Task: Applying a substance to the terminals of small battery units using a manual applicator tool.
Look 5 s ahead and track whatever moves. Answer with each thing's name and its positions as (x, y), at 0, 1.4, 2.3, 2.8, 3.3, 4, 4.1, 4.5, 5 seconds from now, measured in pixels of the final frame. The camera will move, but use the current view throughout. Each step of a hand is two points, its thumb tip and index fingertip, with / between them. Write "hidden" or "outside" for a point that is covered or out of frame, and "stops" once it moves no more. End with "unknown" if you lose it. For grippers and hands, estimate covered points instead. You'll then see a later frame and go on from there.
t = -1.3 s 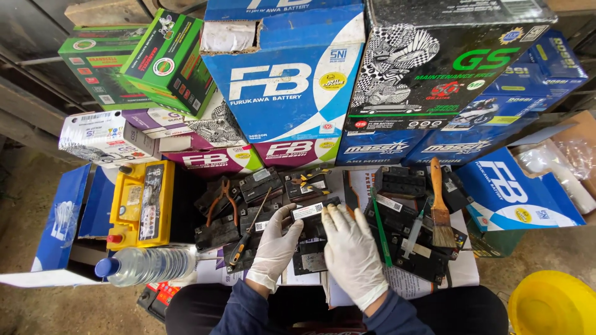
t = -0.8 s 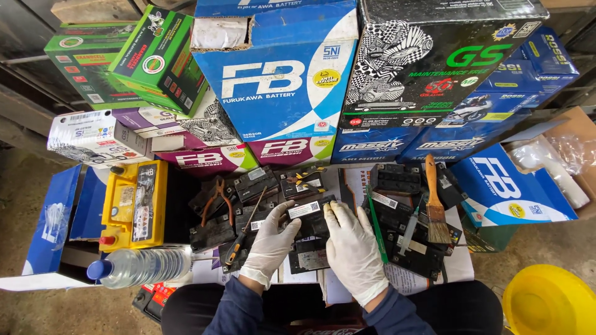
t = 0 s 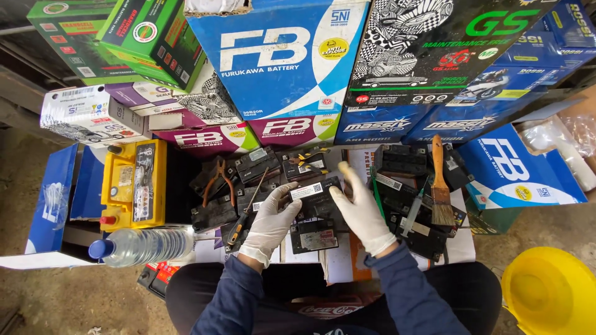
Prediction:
small black battery with white barcode strip: (315, 195) (318, 194) (316, 197) (353, 161) (350, 161) (345, 165) (344, 162) (350, 164) (350, 164)
left hand: (302, 201)/(298, 182) (326, 193)/(311, 183) (303, 245)/(287, 220) (310, 256)/(305, 233) (311, 260)/(307, 235) (311, 262)/(308, 236) (312, 260)/(307, 234) (307, 249)/(304, 216) (312, 254)/(307, 224)
right hand: (332, 188)/(342, 162) (332, 185)/(338, 170) (312, 221)/(304, 183) (352, 183)/(344, 146) (358, 178)/(341, 149) (350, 176)/(331, 147) (348, 178)/(337, 140) (337, 241)/(331, 216) (334, 265)/(324, 240)

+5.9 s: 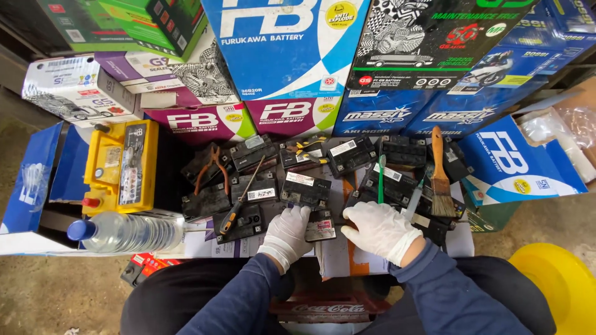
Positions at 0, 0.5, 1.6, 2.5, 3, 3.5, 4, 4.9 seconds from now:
small black battery with worn white and red label: (315, 226) (329, 228) (316, 180) stops
left hand: (311, 246)/(307, 215) (316, 248)/(321, 207) (301, 204)/(309, 159) (302, 206)/(311, 161) (304, 205)/(315, 144) (283, 206)/(294, 164) (297, 208)/(286, 175) (306, 208)/(313, 153)
right hand: (342, 232)/(346, 221) (346, 258)/(334, 190) (321, 202)/(320, 161) (364, 181)/(366, 167) (325, 203)/(324, 159) (331, 205)/(331, 160) (326, 205)/(329, 160) (318, 207)/(327, 162)

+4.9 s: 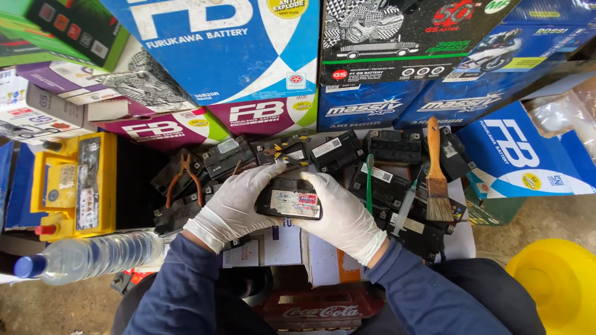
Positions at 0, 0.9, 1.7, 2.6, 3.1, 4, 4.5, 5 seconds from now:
green toothbrush: (369, 191) (358, 191) (332, 183) (301, 191) (296, 184) (326, 186) (339, 175) (330, 184)
left hand: (282, 227)/(287, 164) (286, 223)/(280, 174) stops
right hand: (295, 226)/(302, 175) (362, 195)/(369, 194) (351, 186)/(339, 169) (331, 198)/(320, 184) (327, 193)/(314, 176) (353, 188)/(337, 182) (358, 181)/(347, 170) (352, 183)/(337, 180)

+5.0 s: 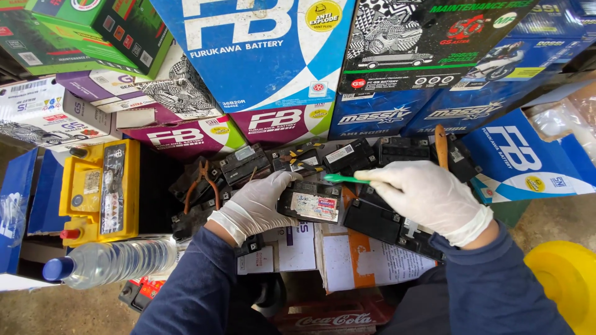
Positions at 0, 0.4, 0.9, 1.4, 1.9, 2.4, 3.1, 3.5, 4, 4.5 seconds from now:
green toothbrush: (359, 181) (360, 185) (355, 188) (353, 196) (332, 194) (333, 196) (342, 197) (341, 193) (337, 207) (346, 199)
left hand: (297, 226)/(301, 179) (299, 224)/(299, 177) (299, 224)/(302, 176) (296, 223)/(300, 176) (331, 226)/(306, 171) (332, 227)/(298, 173) (333, 223)/(286, 162) (334, 223)/(292, 162) (333, 218)/(298, 162) (351, 234)/(301, 178)
right hand: (375, 182)/(359, 180) (373, 186)/(358, 183) (366, 192)/(353, 186) (374, 201)/(352, 191) (346, 201)/(332, 191) (345, 204)/(330, 192) (361, 208)/(344, 197) (360, 203)/(342, 190) (351, 213)/(337, 202) (361, 205)/(343, 192)

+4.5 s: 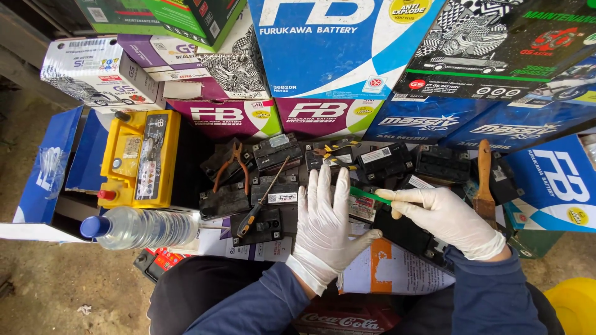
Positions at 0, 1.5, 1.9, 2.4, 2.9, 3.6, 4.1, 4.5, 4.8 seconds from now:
green toothbrush: (381, 199) (387, 202) (399, 210) (392, 228) (392, 228) (387, 226) (379, 229) (385, 206) (398, 197)
left hand: (383, 235)/(342, 170) (378, 228)/(338, 165) (377, 226)/(340, 165) (375, 227)/(343, 169) (362, 229)/(342, 169) (350, 226)/(343, 169) stops
right hand: (397, 208)/(378, 191) (413, 206)/(386, 195) (422, 213)/(397, 205) (408, 241)/(394, 221) (406, 245)/(395, 221) (400, 237)/(389, 224) (390, 241)/(382, 227) (399, 223)/(390, 205) (409, 205)/(396, 192)

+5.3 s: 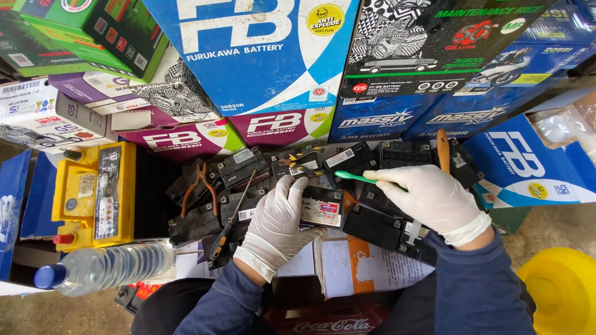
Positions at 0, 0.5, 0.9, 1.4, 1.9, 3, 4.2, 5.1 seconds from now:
green toothbrush: (369, 181) (358, 193) (360, 188) (332, 181) (333, 190) (355, 218) (353, 209) (367, 228)
left hand: (318, 233)/(307, 179) (317, 233)/(307, 179) (345, 234)/(306, 170) (349, 222)/(312, 174) (333, 237)/(279, 171) (312, 251)/(305, 156) stops
right hand: (381, 186)/(371, 177) (367, 197)/(355, 187) (371, 185)/(362, 176) (327, 188)/(319, 191) (332, 197)/(329, 199) (364, 220)/(354, 218) (360, 211)/(352, 207) (377, 230)/(366, 227)

